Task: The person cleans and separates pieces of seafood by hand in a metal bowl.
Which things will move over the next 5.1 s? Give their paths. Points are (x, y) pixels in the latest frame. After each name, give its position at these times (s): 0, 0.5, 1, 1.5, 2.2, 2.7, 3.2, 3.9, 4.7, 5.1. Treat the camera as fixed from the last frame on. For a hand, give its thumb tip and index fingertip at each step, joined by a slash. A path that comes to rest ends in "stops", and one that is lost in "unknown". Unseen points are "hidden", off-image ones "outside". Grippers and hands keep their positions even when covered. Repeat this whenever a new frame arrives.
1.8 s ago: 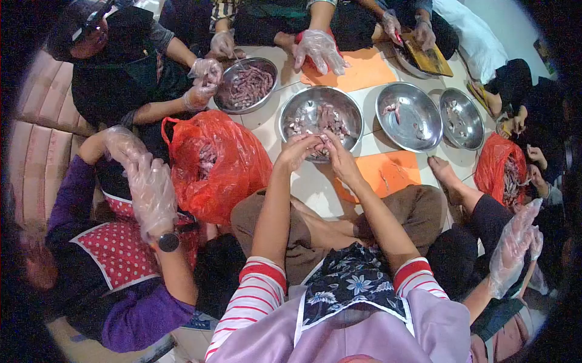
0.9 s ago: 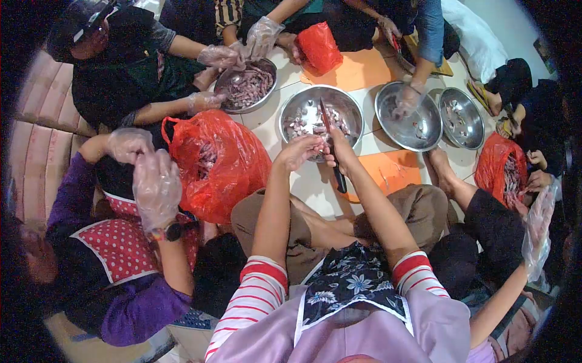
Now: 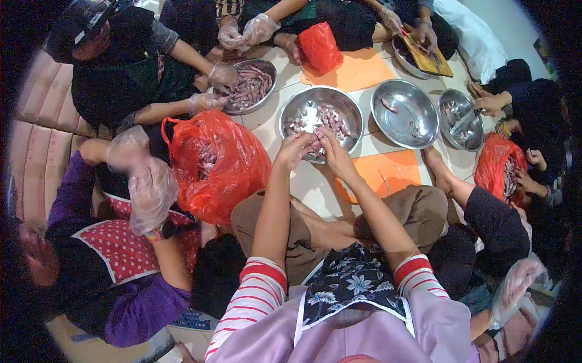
black-handled knife: (327, 147) (327, 147) (327, 150) (332, 145) (340, 154) (340, 154) (330, 145) (333, 149) (400, 160) (404, 164)
left hand: (313, 135)/(313, 135) (317, 144)/(318, 145) (316, 143)/(319, 144) (313, 137)/(314, 138) (315, 141)/(313, 141) (319, 143)/(317, 144) (322, 141)/(322, 145) (321, 140)/(318, 145) (317, 136)/(317, 139) (315, 138)/(316, 136)
right hand: (324, 141)/(321, 132) (320, 139)/(321, 137) (323, 136)/(322, 146) (330, 128)/(325, 136) (327, 146)/(326, 141) (326, 146)/(327, 144) (323, 147)/(327, 144) (324, 144)/(331, 141) (393, 156)/(397, 155) (402, 160)/(403, 157)

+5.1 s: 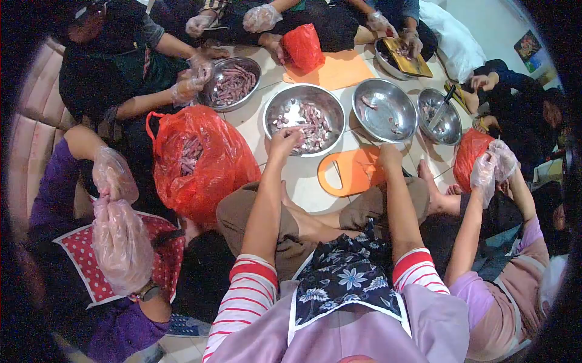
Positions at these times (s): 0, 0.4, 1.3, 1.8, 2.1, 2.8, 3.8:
black-handled knife: (385, 158) (338, 156) (321, 145) (325, 143) (323, 143) (317, 144) (301, 133)
pinkish raw seafood piece: (295, 135) (302, 132) (305, 134) (308, 137) (309, 131) (305, 132) hidden
left hand: (300, 132)/(300, 131) (302, 129)/(303, 128) (305, 136)/(307, 137) (306, 135)/(309, 135) (301, 129)/(303, 128) (310, 138)/(309, 140) (409, 162)/(415, 157)
right hand: (383, 154)/(384, 152) (336, 138)/(332, 132) (309, 135)/(309, 132) (318, 123)/(309, 129) (317, 128)/(318, 118) (311, 131)/(309, 125) (285, 131)/(296, 123)

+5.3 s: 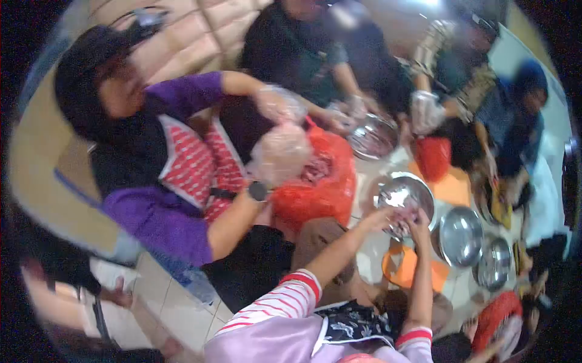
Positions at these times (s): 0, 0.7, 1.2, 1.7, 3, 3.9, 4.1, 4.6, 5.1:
left hand: (398, 209)/(408, 211) (401, 211)/(404, 210) (404, 219)/(405, 213) (402, 215)/(403, 215) (402, 220)/(402, 223) (403, 215)/(402, 219) (402, 217)/(401, 220) (402, 218)/(400, 221) (404, 215)/(404, 216)
right hand: (405, 216)/(410, 209) (411, 224)/(415, 211) (410, 228)/(412, 217) (410, 229)/(412, 217) (408, 225)/(407, 220) (410, 221)/(408, 213) (409, 222)/(408, 214) (407, 223)/(409, 214) (424, 217)/(420, 217)

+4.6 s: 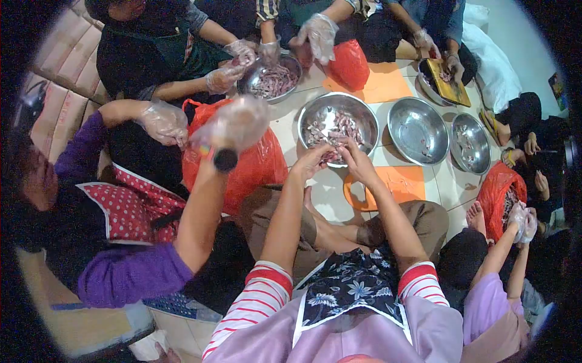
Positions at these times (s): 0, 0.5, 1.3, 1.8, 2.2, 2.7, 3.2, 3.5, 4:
black-handled knife: (350, 154) (362, 143) (348, 157) (346, 158) (348, 161) (345, 158) (345, 157) (349, 153) (352, 157)
left hand: (334, 148)/(335, 151) (335, 142)/(337, 143) (331, 145)/(333, 144) (332, 148)/(334, 147) (335, 153)/(336, 152) (335, 149)/(336, 149) (334, 150)/(337, 149) (332, 147)/(334, 147) (328, 141)/(330, 138)
right hand: (343, 150)/(340, 139) (361, 133)/(357, 133) (346, 155)/(340, 139) (344, 153)/(341, 145) (342, 152)/(340, 148) (341, 147)/(338, 148) (340, 145)/(336, 144) (342, 139)/(340, 140) (346, 150)/(343, 136)

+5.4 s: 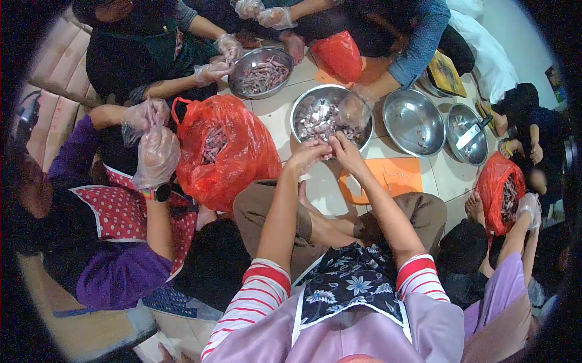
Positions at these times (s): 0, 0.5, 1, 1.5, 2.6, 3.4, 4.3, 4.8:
black-handled knife: (342, 151) (350, 146) (337, 153) (339, 153) (354, 148) (339, 153) stops
left hand: (329, 147)/(331, 147) (322, 135)/(325, 133) (319, 136)/(321, 133) (322, 140)/(324, 139) (324, 141)/(328, 137) (328, 146)/(329, 144) (325, 143)/(325, 141) (329, 148)/(331, 148)
right hand: (332, 139)/(333, 141) (345, 130)/(346, 121) (332, 148)/(331, 132) (332, 144)/(330, 133) (346, 132)/(348, 131) (333, 144)/(332, 136) (333, 146)/(332, 138) (333, 139)/(335, 139)

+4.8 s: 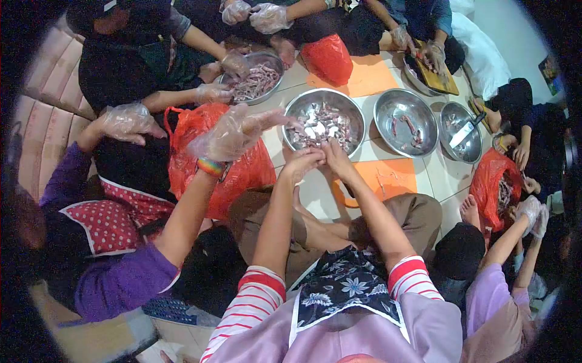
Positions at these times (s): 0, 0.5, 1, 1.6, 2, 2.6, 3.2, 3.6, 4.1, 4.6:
black-handled knife: (333, 158) (358, 155) (358, 150) (352, 148) (349, 152) (347, 151) (346, 150) (356, 144) (338, 147) (338, 146)
pinkish raw seafood piece: hidden hidden hidden (326, 114) (333, 136) (333, 139) (335, 146) (320, 144) (325, 135) (328, 139)
left hand: (321, 153)/(323, 153) (310, 142)/(308, 137) (333, 117)/(333, 113) (328, 111)/(328, 111) (325, 132)/(327, 132) (326, 136)/(330, 136) (332, 139)/(334, 141) (324, 133)/(326, 133) (320, 133)/(320, 132) (325, 137)/(326, 139)
right hand: (324, 143)/(327, 144) (353, 135)/(348, 138) (359, 139)/(353, 140) (353, 142)/(352, 134) (344, 144)/(345, 132) (341, 145)/(341, 130) (340, 136)/(341, 134) (356, 126)/(352, 128) (334, 143)/(333, 128) (331, 135)/(332, 134)

